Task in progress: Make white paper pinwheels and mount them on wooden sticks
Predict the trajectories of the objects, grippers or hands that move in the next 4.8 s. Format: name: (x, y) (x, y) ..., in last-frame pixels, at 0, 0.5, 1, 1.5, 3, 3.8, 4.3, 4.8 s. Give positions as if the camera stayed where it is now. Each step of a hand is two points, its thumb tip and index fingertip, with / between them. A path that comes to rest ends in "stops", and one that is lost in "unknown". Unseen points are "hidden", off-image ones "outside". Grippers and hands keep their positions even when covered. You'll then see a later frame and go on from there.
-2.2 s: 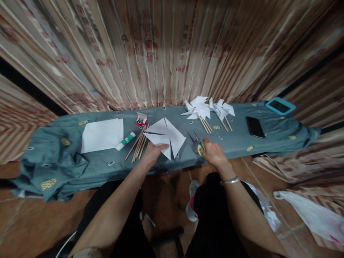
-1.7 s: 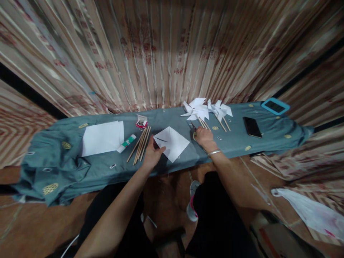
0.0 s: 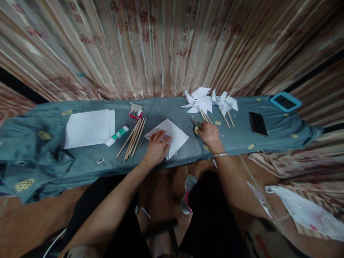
right hand: (198, 130)/(201, 127) (201, 130)/(204, 128) (201, 131)/(203, 130) (174, 135)/(174, 136) (171, 133)/(166, 134) (163, 131)/(160, 130) (115, 170)/(116, 174) (101, 147)/(112, 151)

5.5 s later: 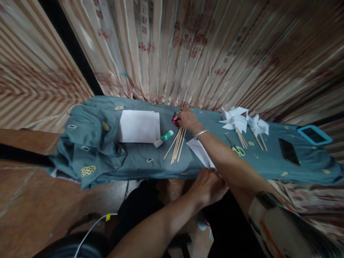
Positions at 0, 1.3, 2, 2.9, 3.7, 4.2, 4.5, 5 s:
green and white glue stick: (166, 136) (189, 135) (211, 147) (226, 142) (220, 144) (218, 143) stops
white glue stick cap: (157, 143) (185, 128) (199, 146) hidden (171, 140) stops
left hand: (227, 185)/(223, 187) (189, 142)/(190, 141) (213, 148)/(204, 143) (193, 146)/(194, 137) (211, 166)/(213, 158) stops
right hand: (180, 120)/(179, 119) (190, 142)/(189, 141) (219, 147)/(214, 145) (233, 139)/(227, 143) (218, 143)/(217, 144) (214, 144)/(216, 145) (213, 144)/(214, 144) (212, 144)/(213, 143)

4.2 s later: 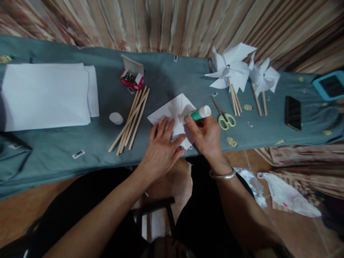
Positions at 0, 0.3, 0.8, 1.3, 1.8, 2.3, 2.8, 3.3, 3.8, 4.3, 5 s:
green and white glue stick: (196, 115) (195, 114) (193, 114) (191, 115) (192, 116) (194, 117) (195, 117) (195, 117) (195, 116) (199, 111) (176, 117)
white glue stick cap: (116, 118) (116, 118) (116, 118) (116, 118) (116, 118) (116, 118) (116, 118) (116, 118) (116, 118) (116, 118) (126, 119)
left hand: (183, 150)/(185, 137) (183, 150)/(185, 138) (183, 150)/(184, 139) (182, 150)/(183, 140) (182, 149)/(183, 140) (182, 149)/(184, 139) (183, 150)/(184, 139) (182, 149)/(185, 138) (182, 150)/(185, 138) (161, 135)/(159, 113) (131, 125)/(125, 113)
right hand: (186, 118)/(190, 118) (184, 118)/(188, 118) (182, 118)/(187, 116) (180, 120)/(184, 116) (181, 122)/(184, 117) (182, 123)/(185, 118) (184, 124)/(186, 119) (185, 124)/(187, 119) (187, 120)/(188, 113) (207, 104)/(194, 109) (182, 119)/(180, 115)

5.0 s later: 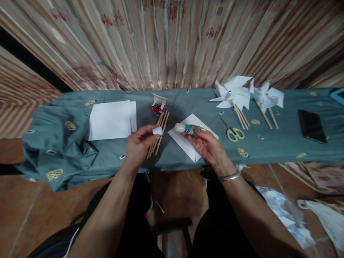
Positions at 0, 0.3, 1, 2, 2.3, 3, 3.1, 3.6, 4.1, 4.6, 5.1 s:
green and white glue stick: (190, 130) (186, 133) (184, 135) (146, 127) stops
white glue stick cap: (157, 131) (164, 132) (167, 136) (135, 135) stops
left hand: (161, 135)/(157, 127) (168, 138)/(164, 129) (170, 142)/(166, 130) (143, 134)/(140, 129) (173, 150)/(175, 137) (188, 149)/(191, 148) (189, 146)/(191, 146) (188, 141)/(188, 144) stops
right hand: (194, 130)/(193, 128) (190, 133)/(187, 130) (186, 136)/(184, 132) (206, 144)/(202, 139) (205, 155)/(199, 145) (201, 158)/(200, 146) (201, 157)/(200, 146) (201, 147)/(199, 143) (200, 148)/(195, 134) (198, 148)/(192, 138) (197, 148)/(191, 137)

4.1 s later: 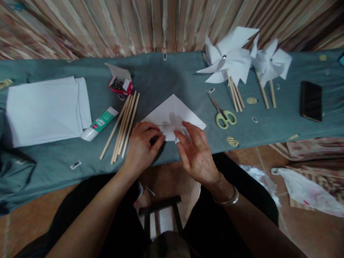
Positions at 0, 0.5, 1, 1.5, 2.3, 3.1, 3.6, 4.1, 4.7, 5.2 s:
slit white paper square (pinwheel blank): (174, 125) (174, 125) (174, 124) (174, 125) (173, 123) (174, 123) (173, 127) (168, 137) stops
left hand: (164, 135)/(163, 139) (163, 135)/(162, 139) (163, 135)/(162, 140) (164, 135)/(162, 139) (164, 135)/(162, 139) (164, 135)/(163, 138) (165, 138)/(164, 132) (177, 169)/(175, 161) (167, 163)/(168, 158) (165, 164)/(170, 154)
right hand: (179, 146)/(171, 129) (178, 145)/(168, 133) (176, 145)/(167, 132) (176, 145)/(168, 135) (174, 140)/(171, 127) (185, 133)/(179, 118) (198, 127)/(194, 116) (191, 146)/(187, 138) (181, 157)/(177, 151) (174, 146)/(173, 148)

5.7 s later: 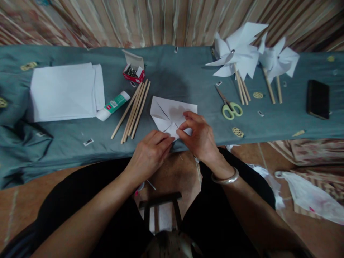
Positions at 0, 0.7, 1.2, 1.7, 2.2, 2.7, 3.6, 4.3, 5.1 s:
slit white paper square (pinwheel blank): (173, 121) (173, 121) (173, 121) (172, 120) (172, 120) (173, 122) (170, 123) (168, 122) (165, 121)
left hand: (172, 145)/(175, 140) (170, 145)/(176, 140) (171, 145)/(175, 141) (171, 147)/(175, 141) (169, 145)/(173, 142) (169, 146)/(173, 141) (179, 152)/(181, 144) (160, 144)/(164, 141) (162, 143)/(166, 134)
right hand: (179, 130)/(179, 132) (178, 130)/(178, 132) (177, 129)/(172, 128) (176, 132)/(166, 128) (178, 133)/(167, 127) (189, 107)/(184, 99) (195, 131)/(192, 131) (187, 145)/(177, 132) (171, 129)/(170, 131)

